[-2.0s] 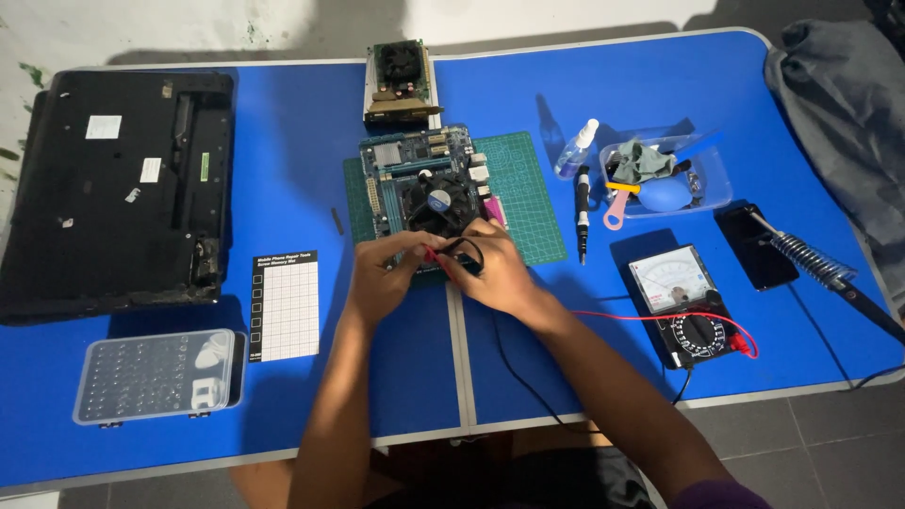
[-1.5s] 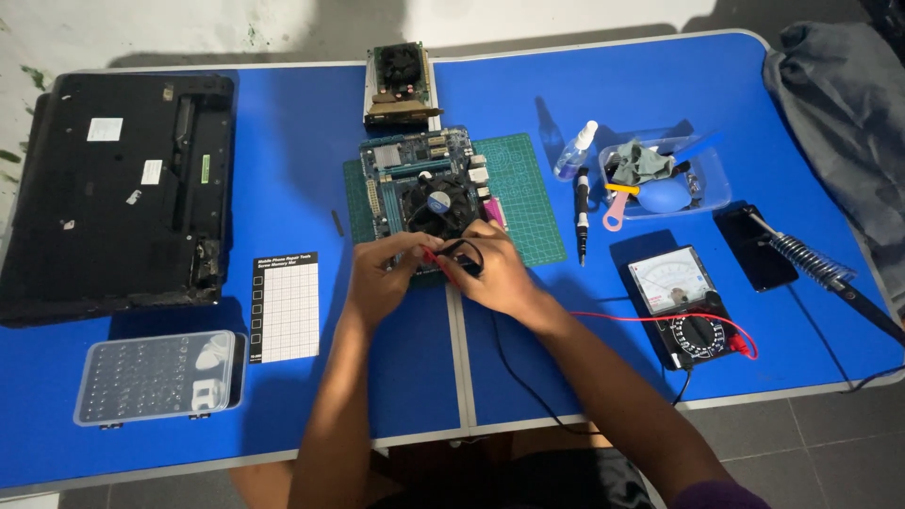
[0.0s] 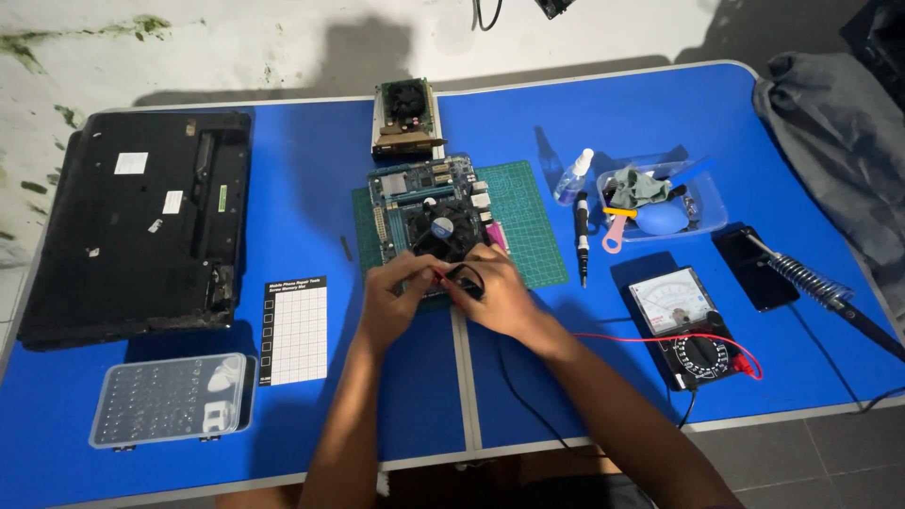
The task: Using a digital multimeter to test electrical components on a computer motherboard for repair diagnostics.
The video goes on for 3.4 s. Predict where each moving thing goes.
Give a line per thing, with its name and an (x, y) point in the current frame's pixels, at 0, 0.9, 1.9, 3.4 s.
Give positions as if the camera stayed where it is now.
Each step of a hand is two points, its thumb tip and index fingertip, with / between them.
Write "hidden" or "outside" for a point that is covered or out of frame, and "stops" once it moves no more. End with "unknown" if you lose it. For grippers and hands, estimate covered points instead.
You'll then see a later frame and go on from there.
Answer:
black multimeter probe: (454, 271) (456, 265) (458, 262) (504, 240)
left hand: (432, 265)/(444, 257) (423, 267)/(433, 268) (414, 265)/(429, 269) (435, 267)/(450, 269)
right hand: (446, 280)/(456, 283) (442, 275)/(455, 274) (444, 265)/(455, 270) (491, 253)/(493, 259)

